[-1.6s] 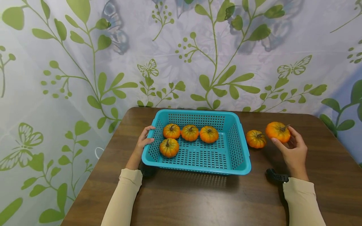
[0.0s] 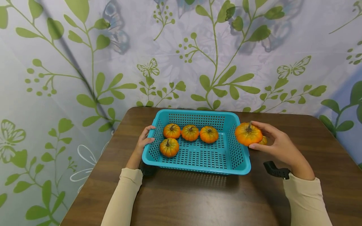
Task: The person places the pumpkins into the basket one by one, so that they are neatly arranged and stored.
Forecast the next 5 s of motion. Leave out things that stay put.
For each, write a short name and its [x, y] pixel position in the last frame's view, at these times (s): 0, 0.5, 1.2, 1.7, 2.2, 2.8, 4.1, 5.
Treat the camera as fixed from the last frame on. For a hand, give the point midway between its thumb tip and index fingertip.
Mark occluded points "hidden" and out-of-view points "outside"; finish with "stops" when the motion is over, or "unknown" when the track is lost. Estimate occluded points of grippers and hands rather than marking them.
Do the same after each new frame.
small orange pumpkin: [248, 134] [237, 138] [223, 139] [213, 139] [204, 141] [199, 144] [190, 151] [188, 149]
right hand: [255, 135] [242, 137] [228, 139] [218, 139] [208, 141] [202, 143] [195, 148] [197, 144]

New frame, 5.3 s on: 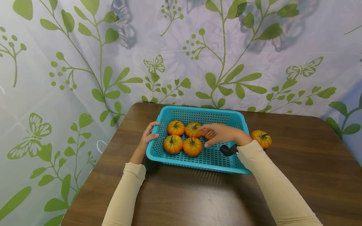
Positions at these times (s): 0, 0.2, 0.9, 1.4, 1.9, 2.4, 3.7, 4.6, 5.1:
right hand: [204, 138] [206, 137] [217, 131] [228, 125] [244, 121] [260, 121] [274, 131] [270, 139] [269, 141]

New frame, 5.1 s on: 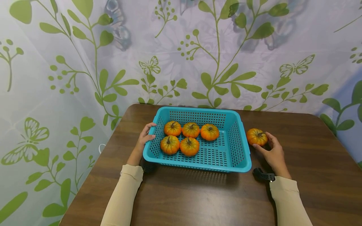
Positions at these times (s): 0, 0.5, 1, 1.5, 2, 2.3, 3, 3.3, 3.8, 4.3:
small orange pumpkin: [257, 137] [258, 137] [259, 135] [259, 131] [259, 127] [256, 127] [243, 133] [238, 135] [231, 138] [225, 141]
right hand: [265, 139] [266, 139] [267, 136] [268, 132] [268, 128] [264, 128] [251, 134] [246, 136] [237, 139] [230, 141]

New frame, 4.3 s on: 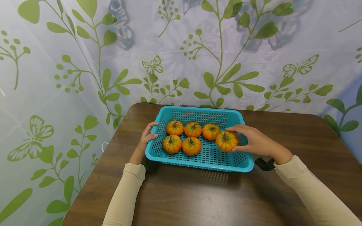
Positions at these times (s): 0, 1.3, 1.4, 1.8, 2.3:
small orange pumpkin: [227, 141] [217, 149] [216, 149] stops
right hand: [232, 141] [221, 148] stops

